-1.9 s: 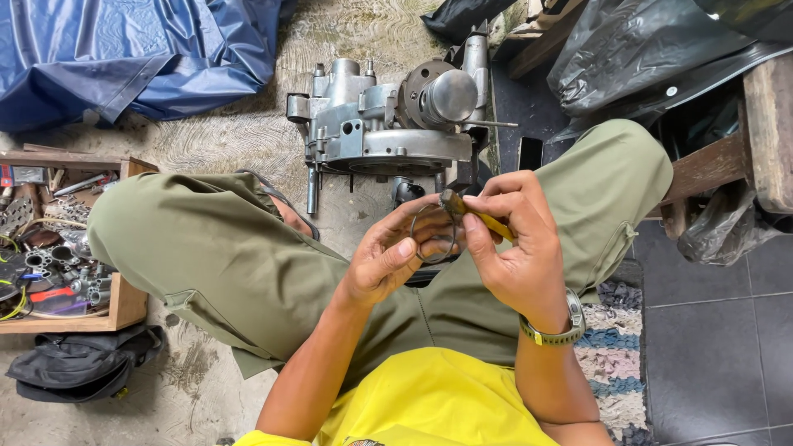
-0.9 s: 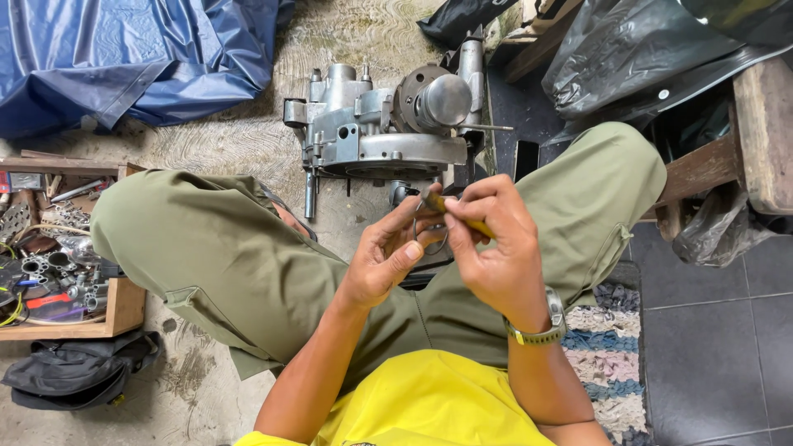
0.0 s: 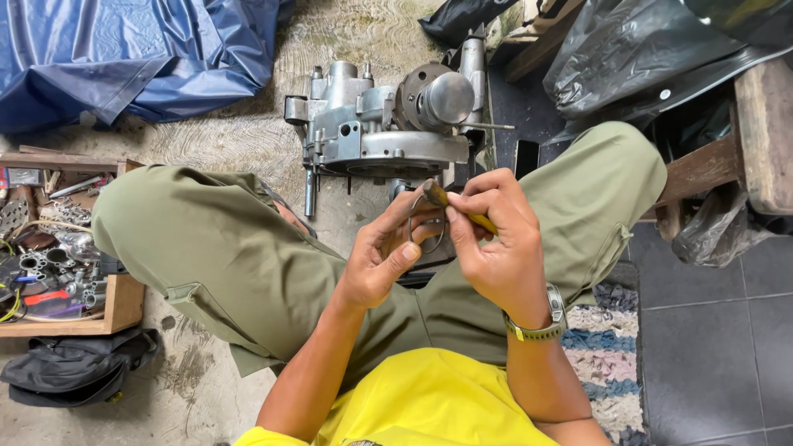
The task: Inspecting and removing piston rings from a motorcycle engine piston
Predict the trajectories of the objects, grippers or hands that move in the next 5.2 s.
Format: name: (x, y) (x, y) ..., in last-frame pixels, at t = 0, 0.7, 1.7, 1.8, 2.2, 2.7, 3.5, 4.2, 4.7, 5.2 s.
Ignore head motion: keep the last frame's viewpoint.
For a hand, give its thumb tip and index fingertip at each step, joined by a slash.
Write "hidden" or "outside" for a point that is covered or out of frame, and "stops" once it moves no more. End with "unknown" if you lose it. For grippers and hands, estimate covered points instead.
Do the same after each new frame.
yellow-handled brush: (463, 209) (457, 211) (463, 212) (465, 213) (464, 213) (470, 213) (490, 217) (475, 208) (475, 206) (510, 200)
left hand: (420, 242)/(428, 184) (417, 243)/(431, 190) (424, 244)/(432, 188) (424, 245)/(432, 191) (420, 248)/(421, 191) (424, 250)/(428, 191) (423, 258)/(426, 188) (428, 248)/(428, 191) (427, 244)/(428, 188) (412, 246)/(429, 175)
right hand: (452, 206)/(447, 201) (445, 208)/(442, 202) (447, 208)/(444, 202) (450, 207)/(448, 202) (453, 210)/(448, 205) (457, 209)/(454, 206) (476, 210)/(474, 203) (464, 201)/(462, 201) (465, 201)/(461, 198) (509, 196)/(510, 188)

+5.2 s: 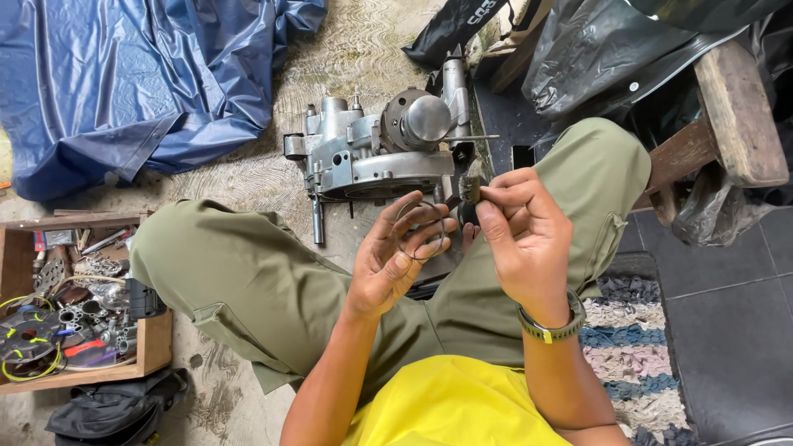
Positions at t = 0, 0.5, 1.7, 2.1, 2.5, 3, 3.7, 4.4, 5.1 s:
yellow-handled brush: (491, 206) (458, 221) (475, 220) (459, 228) (453, 229) (441, 234) (447, 227) (429, 234) (438, 237)
metal piston ring: (419, 230) (422, 231) (408, 228) (411, 240) (412, 245) (417, 240) (411, 243) (414, 241) (421, 243)
left hand: (406, 259)/(415, 192) (408, 255)/(411, 192) (375, 242)/(409, 188) (384, 253)/(414, 203) (382, 257)/(411, 212) (397, 250)/(419, 207) (390, 257)/(410, 212) (397, 252)/(414, 208) (408, 254)/(424, 211)
right hand: (488, 202)/(489, 194) (445, 218)/(443, 211) (462, 211)/(463, 200) (448, 224)/(444, 213) (439, 226)/(437, 217) (429, 230)/(421, 225) (440, 225)/(432, 220) (419, 231)/(415, 229) (429, 237)/(426, 234)

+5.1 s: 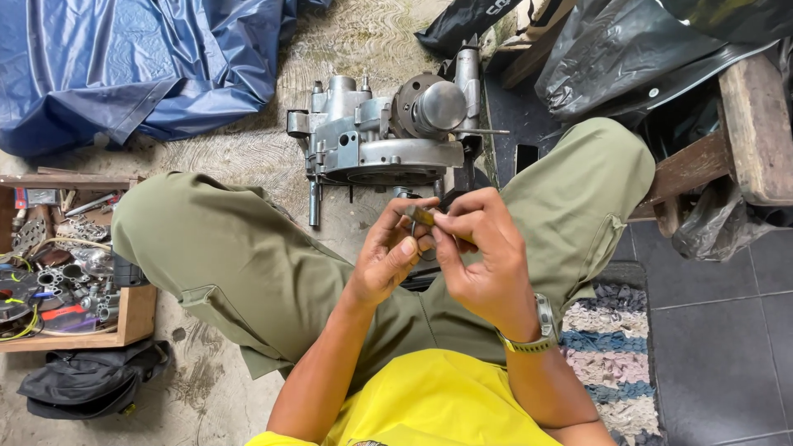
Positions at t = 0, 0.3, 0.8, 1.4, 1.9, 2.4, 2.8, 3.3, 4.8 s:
yellow-handled brush: (447, 225) (447, 224) (456, 223) (459, 222) (463, 213) (451, 221) (470, 213) (449, 227) (452, 228)
right hand: (438, 225)/(435, 222) (435, 223)/(432, 219) (445, 221)/(446, 218) (447, 218)/(449, 215) (449, 209)/(448, 205) (438, 219)/(437, 215) (460, 208)/(459, 205) (436, 224)/(438, 221) (438, 226)/(438, 225)

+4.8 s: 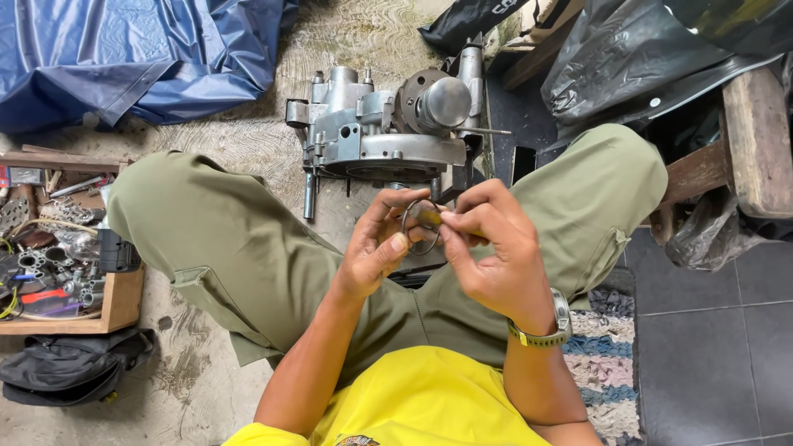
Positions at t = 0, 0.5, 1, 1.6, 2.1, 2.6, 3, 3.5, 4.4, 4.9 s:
yellow-handled brush: (456, 227) (447, 228) (457, 229) (498, 217) (459, 236) (453, 238) (454, 239) (455, 227) (450, 230) (514, 65)
metal piston ring: (421, 227) (425, 232) (421, 231) (407, 223) (419, 222) (431, 228) (433, 229) (431, 227) (433, 223) (503, 22)
left hand: (400, 240)/(420, 193) (402, 243)/(420, 195) (402, 245)/(423, 196) (380, 247)/(412, 182) (419, 256)/(409, 178) (438, 267)/(401, 180) (442, 267)/(405, 181) (442, 269)/(402, 181) (440, 266)/(397, 179) (501, 92)/outside
right hand: (442, 224)/(442, 223) (433, 224)/(435, 223) (444, 224)/(444, 225) (486, 217)/(490, 213) (449, 234)/(445, 221) (439, 240)/(438, 235) (438, 244)/(441, 240) (443, 228)/(445, 231) (430, 234)/(434, 230) (495, 76)/(501, 59)

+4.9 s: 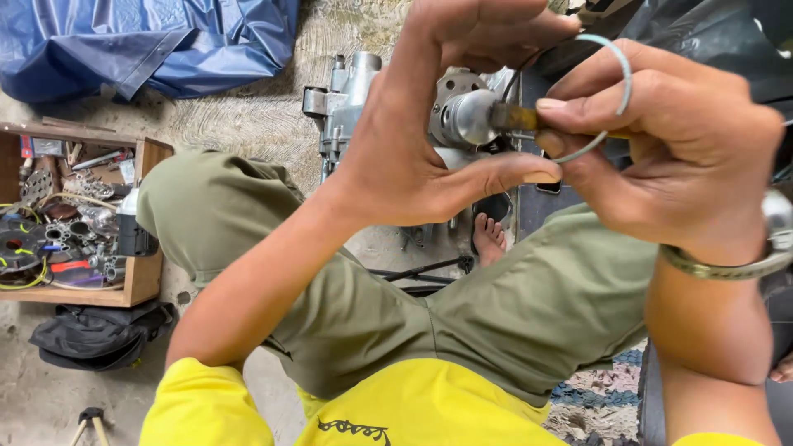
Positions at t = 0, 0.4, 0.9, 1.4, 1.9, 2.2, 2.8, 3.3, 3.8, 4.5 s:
yellow-handled brush: (570, 124) (539, 37) (531, 75) (552, 66) (556, 59) (552, 54) (558, 39) (567, 39) (545, 30) (531, 24)
metal piston ring: (567, 99) (528, 1) (502, 45) (523, 45) (524, 49) (517, 48) (484, 40) (485, 28) (474, 44) (468, 52)
left hand: (552, 175)/(520, 8) (523, 76)/outside (496, 100)/outside (517, 96)/outside (522, 105)/outside (519, 102)/outside (493, 82)/outside (471, 47)/(503, 19) (455, 59)/(486, 17) (449, 26)/(471, 15)
right hand: (545, 133)/(556, 114) (518, 42)/(526, 39) (506, 84)/(522, 83) (525, 75)/(533, 68) (525, 69)/(532, 60) (523, 66)/(530, 53) (526, 49)/(533, 41) (539, 51)/(544, 25) (525, 44)/(522, 33) (517, 48)/(508, 42)

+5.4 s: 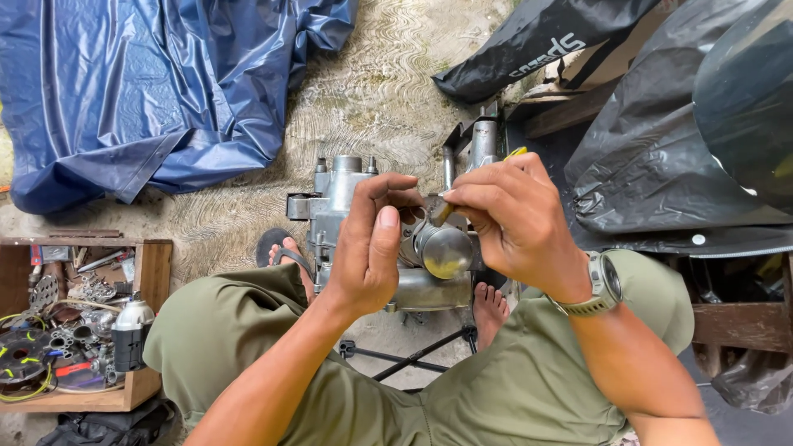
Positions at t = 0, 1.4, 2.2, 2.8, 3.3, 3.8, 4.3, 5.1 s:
yellow-handled brush: (475, 188) (469, 200) (468, 202) (463, 200) (464, 196) (465, 188) (464, 186) (460, 195)
right hand: (464, 195)/(452, 197) (461, 215)/(439, 221) (467, 216)/(438, 221) (467, 216)/(434, 217) (468, 211)/(438, 210) (463, 199)/(442, 200) (453, 199)/(441, 199) (447, 214)/(440, 211)

